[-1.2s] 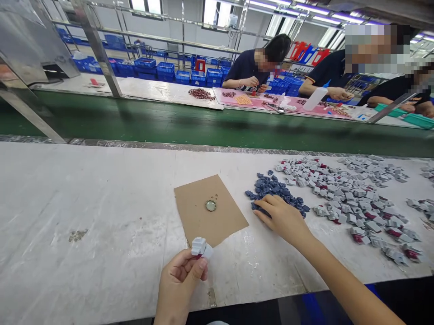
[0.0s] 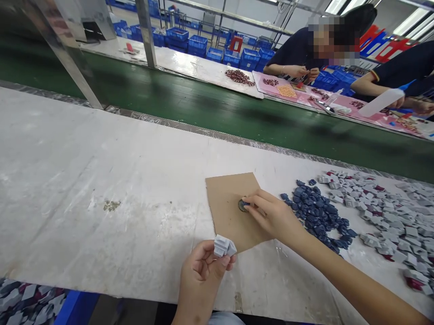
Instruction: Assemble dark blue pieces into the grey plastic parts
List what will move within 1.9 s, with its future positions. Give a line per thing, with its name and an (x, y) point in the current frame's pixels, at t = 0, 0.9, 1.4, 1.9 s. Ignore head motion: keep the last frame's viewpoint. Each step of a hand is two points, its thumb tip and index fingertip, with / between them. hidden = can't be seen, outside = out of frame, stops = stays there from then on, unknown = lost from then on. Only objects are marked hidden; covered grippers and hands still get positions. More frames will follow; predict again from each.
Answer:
grey and maroon plastic part: (224, 246) (237, 257) (244, 267) (236, 253)
dark blue plastic piece: (245, 204) (257, 239) (258, 253) (252, 249)
left hand: (232, 251)/(228, 249) (253, 264)/(241, 259) (250, 268)/(243, 257) (249, 254)/(243, 249)
right hand: (250, 206)/(243, 205) (259, 240)/(252, 233) (263, 257)/(258, 257) (261, 251)/(250, 253)

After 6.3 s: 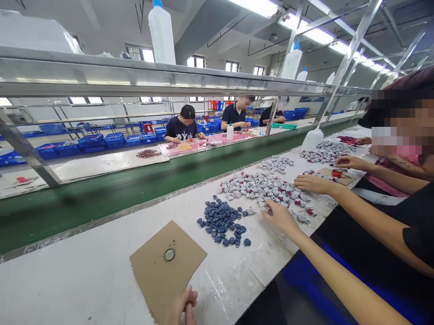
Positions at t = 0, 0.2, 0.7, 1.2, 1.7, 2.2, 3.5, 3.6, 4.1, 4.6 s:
grey and maroon plastic part: (267, 210) (246, 252) (185, 286) (140, 308) outside (146, 320) outside outside outside outside
dark blue plastic piece: hidden hidden (218, 242) (197, 256) (173, 253) (168, 250) (135, 290) (130, 300) (124, 308) (128, 316)
right hand: (260, 210)/(261, 208) (242, 250)/(240, 245) (220, 244)/(216, 242) (200, 255)/(192, 258) (173, 256)/(169, 257) (170, 252)/(162, 246) (138, 286)/(130, 287) (136, 297)/(119, 298) (135, 305)/(112, 304) (135, 315)/outside

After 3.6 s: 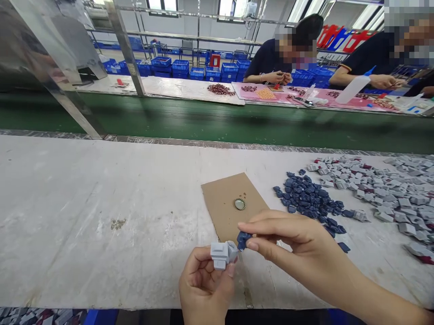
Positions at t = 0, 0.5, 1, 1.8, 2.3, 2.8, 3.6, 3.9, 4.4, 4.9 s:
grey and maroon plastic part: (223, 255) (228, 268) (223, 261) hidden hidden hidden hidden hidden hidden hidden
dark blue plastic piece: (243, 239) (242, 246) (235, 250) hidden hidden hidden hidden hidden hidden hidden
grey and maroon plastic part: (422, 252) (422, 252) (422, 252) (422, 252) (429, 253) (307, 254) (245, 233) (244, 234) (243, 237) (214, 239)
dark blue plastic piece: (344, 246) (344, 246) (344, 246) (344, 246) (344, 246) (344, 246) (340, 240) (342, 238) (316, 233) (262, 226)
left hand: (238, 259)/(224, 257) (242, 265)/(229, 265) (237, 258)/(224, 256) unknown
right hand: (247, 240)/(232, 230) (249, 248)/(233, 236) (242, 254)/(231, 257) (345, 235)/(348, 222) (419, 245)/(427, 243) (329, 268)/(339, 234) (338, 242)/(333, 231) (338, 240)/(334, 235) (316, 235)/(311, 232) (262, 224)/(255, 222)

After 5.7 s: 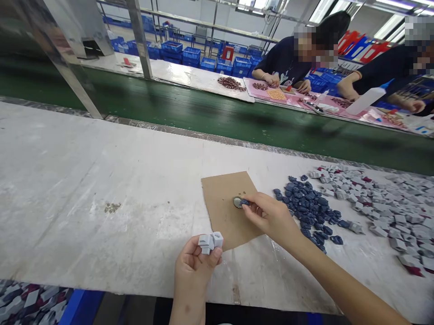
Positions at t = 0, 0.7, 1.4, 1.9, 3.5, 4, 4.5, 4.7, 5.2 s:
grey and maroon plastic part: (211, 242) (214, 243) (236, 258) (240, 261) hidden hidden hidden hidden hidden
dark blue plastic piece: (245, 202) (246, 202) (246, 242) (244, 247) hidden hidden hidden hidden hidden
grey and maroon plastic part: hidden hidden hidden hidden hidden outside (381, 245) (325, 253) (289, 240)
left hand: (222, 241)/(215, 238) (225, 245)/(215, 241) (242, 258)/(233, 252) (237, 260)/(233, 255) unknown
right hand: (246, 205)/(241, 200) (247, 204)/(241, 201) (255, 246)/(244, 240) (255, 252)/(244, 255) (352, 245)/(350, 233) (413, 253)/(422, 250) (409, 245)/(376, 246) (335, 252)/(313, 257) (302, 228)/(293, 217)

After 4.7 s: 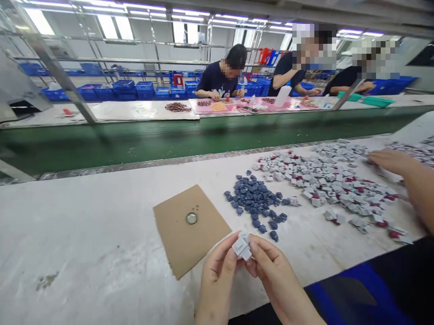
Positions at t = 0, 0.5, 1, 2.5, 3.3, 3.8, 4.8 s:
grey and maroon plastic part: (242, 246) (215, 246) (174, 244) (154, 251) (156, 261) (157, 267) (185, 264)
dark blue plastic piece: hidden hidden (234, 206) (195, 218) (175, 233) (165, 250) (198, 265)
left hand: (236, 245)/(240, 235) (214, 250)/(207, 255) (172, 245)/(173, 240) (156, 252)/(155, 252) (162, 260)/(157, 258) (166, 264)/(160, 262) (189, 268)/(187, 254)
right hand: (247, 243)/(240, 253) (235, 227)/(231, 218) (236, 208)/(232, 208) (199, 219)/(192, 218) (174, 231)/(172, 228) (173, 251)/(162, 248) (175, 214)/(163, 237)

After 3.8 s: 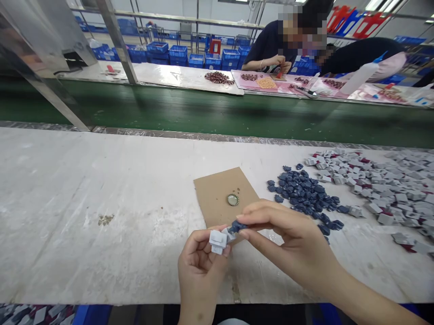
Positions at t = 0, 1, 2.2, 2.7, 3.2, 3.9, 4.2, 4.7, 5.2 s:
grey and maroon plastic part: (220, 240) (252, 246) hidden hidden hidden hidden hidden hidden hidden
dark blue plastic piece: (237, 227) (270, 252) hidden hidden hidden hidden hidden hidden hidden
grey and maroon plastic part: (403, 240) (403, 240) (381, 235) (242, 244) (228, 245) (221, 237) (212, 232) (216, 236) (226, 242)
dark blue plastic piece: hidden hidden hidden hidden (325, 225) (251, 211) (237, 202) (234, 200) (242, 229)
left hand: (231, 240)/(223, 236) (258, 252)/(253, 236) unknown
right hand: (243, 229)/(236, 225) (238, 191)/(221, 211) (379, 227)/(378, 219) (322, 233)/(318, 207) (321, 227)/(320, 224) (251, 215)/(248, 211) (240, 204)/(235, 200) (240, 199)/(230, 200) (243, 230)/(233, 220)

